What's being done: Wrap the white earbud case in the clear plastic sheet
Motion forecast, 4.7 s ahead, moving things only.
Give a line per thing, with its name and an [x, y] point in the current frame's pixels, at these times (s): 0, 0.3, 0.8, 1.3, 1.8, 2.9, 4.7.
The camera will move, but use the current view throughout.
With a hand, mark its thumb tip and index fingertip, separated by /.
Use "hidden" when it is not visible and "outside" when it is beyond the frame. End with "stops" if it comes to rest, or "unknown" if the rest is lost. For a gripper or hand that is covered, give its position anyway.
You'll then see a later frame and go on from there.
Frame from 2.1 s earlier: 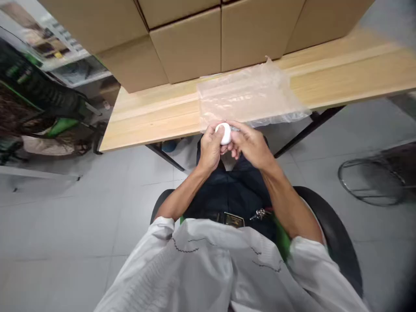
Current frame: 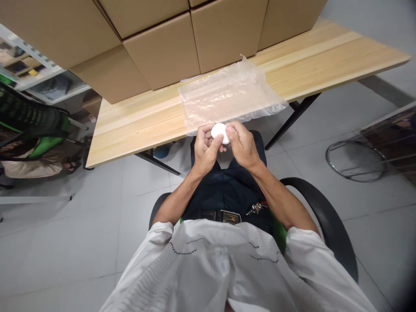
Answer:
white earbud case: [220, 133] [221, 134] [220, 138] [233, 113] [201, 107] [218, 102] [199, 100]
left hand: [225, 135]/[216, 128] [225, 132]/[218, 130] [215, 129]/[213, 135] [189, 121]/[190, 119] [195, 137]/[196, 124] [200, 134]/[202, 121] [181, 113]/[185, 113]
right hand: [227, 126]/[224, 135] [226, 129]/[223, 134] [217, 146]/[214, 130] [224, 119]/[230, 107] [200, 113]/[204, 105] [217, 107]/[217, 100] [216, 99]/[217, 98]

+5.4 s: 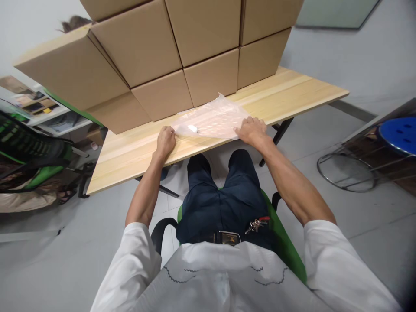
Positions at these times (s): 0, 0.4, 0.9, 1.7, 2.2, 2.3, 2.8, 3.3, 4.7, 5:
clear plastic sheet: [214, 120] [213, 128] [216, 126] [214, 124] [215, 126] [213, 126] [212, 129] [217, 132] stops
left hand: [173, 133]/[173, 135] [185, 112]/[180, 104] [200, 135]/[186, 126] [199, 134]/[186, 128] [200, 134]/[188, 128] [199, 135]/[188, 129] [192, 130]/[186, 126] [191, 133]/[183, 125] stops
right hand: [233, 126]/[243, 122] [211, 131]/[214, 122] [215, 130]/[220, 120] [238, 123]/[248, 113] [218, 122]/[221, 112] [214, 124]/[216, 115] [224, 115]/[226, 105] [236, 103]/[238, 104] [234, 101]/[229, 96] [235, 99]/[231, 95]

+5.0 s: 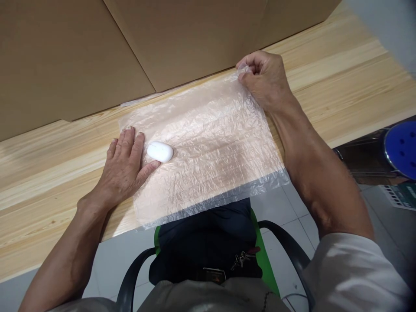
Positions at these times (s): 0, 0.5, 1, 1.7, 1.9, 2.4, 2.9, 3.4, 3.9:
clear plastic sheet: [201, 147] [200, 147] [200, 147] [212, 144] [211, 144] [211, 143] [211, 139] [208, 140] [210, 136]
left hand: [156, 161]/[144, 131] [155, 161]/[145, 130] [157, 162]/[146, 130] [156, 163]/[142, 132] [155, 163]/[140, 132] [143, 152]/[138, 130] [142, 148]/[130, 123] [135, 121]/[120, 106] unknown
right hand: [241, 81]/[235, 72] [245, 70]/[242, 73] [247, 66]/[243, 71] [250, 74]/[242, 70] [249, 76]/[243, 70] [249, 75]/[247, 70] [250, 71]/[245, 67] stops

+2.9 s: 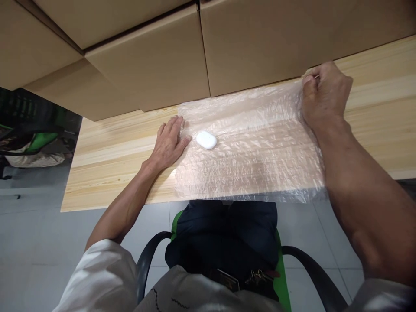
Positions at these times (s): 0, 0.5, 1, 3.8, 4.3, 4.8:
clear plastic sheet: [247, 144] [246, 142] [247, 141] [248, 130] [244, 133] [241, 132]
left hand: [191, 137]/[184, 117] [191, 115]/[181, 103] unknown
right hand: [306, 83]/[301, 78] [307, 82]/[300, 77] [308, 82]/[302, 76] [339, 67]/[324, 58] [250, 156]/[245, 133] unknown

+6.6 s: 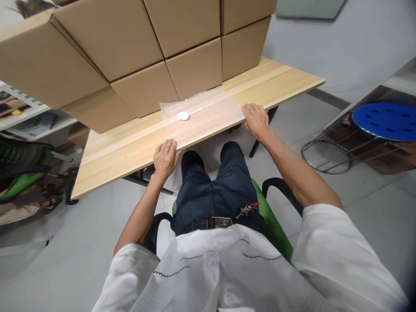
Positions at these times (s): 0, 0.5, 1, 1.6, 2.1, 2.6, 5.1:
left hand: [179, 151]/[177, 141] [180, 152]/[177, 142] [181, 152]/[177, 143] [179, 152]/[177, 141] [180, 152]/[176, 143] [179, 152]/[175, 143] [192, 152]/[188, 142]
right hand: [240, 121]/[239, 103] [241, 119]/[240, 104] [247, 121]/[247, 101] [203, 123]/[205, 111] [222, 113]/[231, 105] [226, 111]/[234, 103] unknown

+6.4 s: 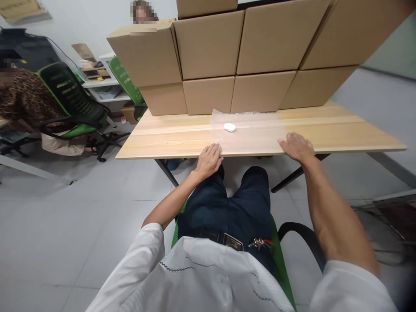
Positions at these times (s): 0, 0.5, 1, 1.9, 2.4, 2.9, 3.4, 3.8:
right hand: [280, 139]/[286, 137] [281, 139]/[285, 139] [280, 139]/[284, 139] [280, 139]/[283, 137] [280, 138]/[287, 135] [283, 138]/[290, 133] [294, 138]/[297, 134] [265, 133]/[270, 123]

